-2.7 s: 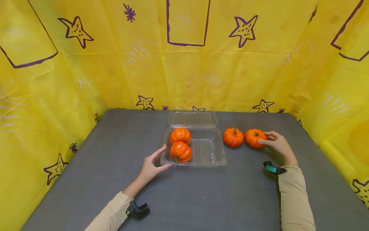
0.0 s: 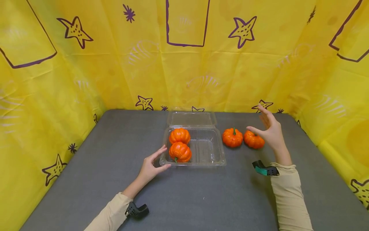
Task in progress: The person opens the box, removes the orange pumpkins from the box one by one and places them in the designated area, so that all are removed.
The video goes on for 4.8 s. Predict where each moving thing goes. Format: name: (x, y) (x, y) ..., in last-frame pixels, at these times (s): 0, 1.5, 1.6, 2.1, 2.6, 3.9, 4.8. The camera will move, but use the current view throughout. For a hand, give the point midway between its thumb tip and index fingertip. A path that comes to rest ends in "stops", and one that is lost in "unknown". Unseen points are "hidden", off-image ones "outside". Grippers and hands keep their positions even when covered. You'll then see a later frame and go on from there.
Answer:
right hand: (253, 118) (197, 141) (195, 143) (189, 147) (183, 148) (183, 154) (183, 154)

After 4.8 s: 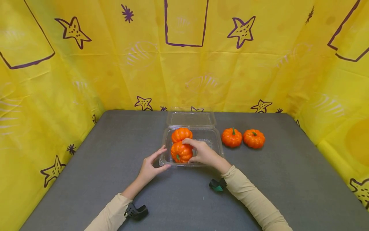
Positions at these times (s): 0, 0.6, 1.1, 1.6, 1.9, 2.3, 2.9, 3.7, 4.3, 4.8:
small orange pumpkin: (182, 152) (180, 151) (183, 151) (188, 149) (191, 149) (193, 145) (195, 145) (207, 145) (216, 147) (220, 148)
right hand: (183, 154) (183, 152) (186, 154) (193, 151) (195, 151) (198, 146) (197, 144) (211, 144) (220, 147) (224, 148)

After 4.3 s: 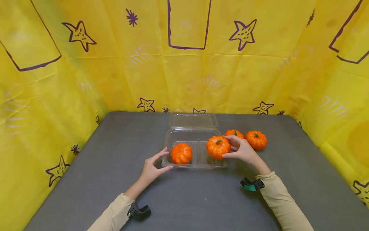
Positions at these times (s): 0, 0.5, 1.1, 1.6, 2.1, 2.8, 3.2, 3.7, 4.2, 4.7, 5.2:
small orange pumpkin: (219, 148) (222, 149) (231, 149) (238, 152) (241, 154) (239, 158) stops
right hand: (222, 148) (226, 149) (238, 152) (244, 154) (246, 156) (245, 158) (244, 159) (245, 157) (247, 148) (237, 142) (213, 141)

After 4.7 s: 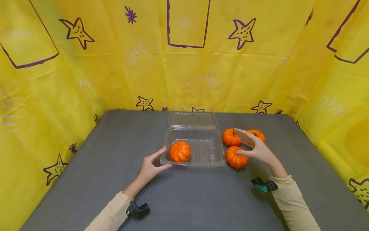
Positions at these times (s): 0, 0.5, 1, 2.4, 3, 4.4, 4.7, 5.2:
small orange pumpkin: (180, 151) (180, 151) (180, 151) (180, 149) (182, 145) (184, 146) (187, 146) (192, 141)
right hand: (235, 141) (211, 139) (191, 145) (179, 154) (182, 147) (185, 147) (188, 146) (194, 140)

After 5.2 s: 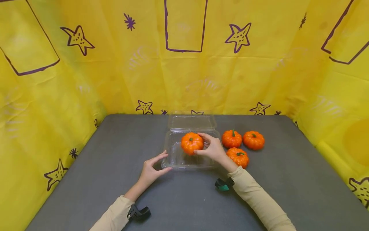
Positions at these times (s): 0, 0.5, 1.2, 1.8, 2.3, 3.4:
small orange pumpkin: (192, 144) (207, 145) (241, 146) (254, 147) (260, 151) (260, 157)
right hand: (194, 143) (212, 145) (247, 146) (259, 147) (265, 149) (265, 157)

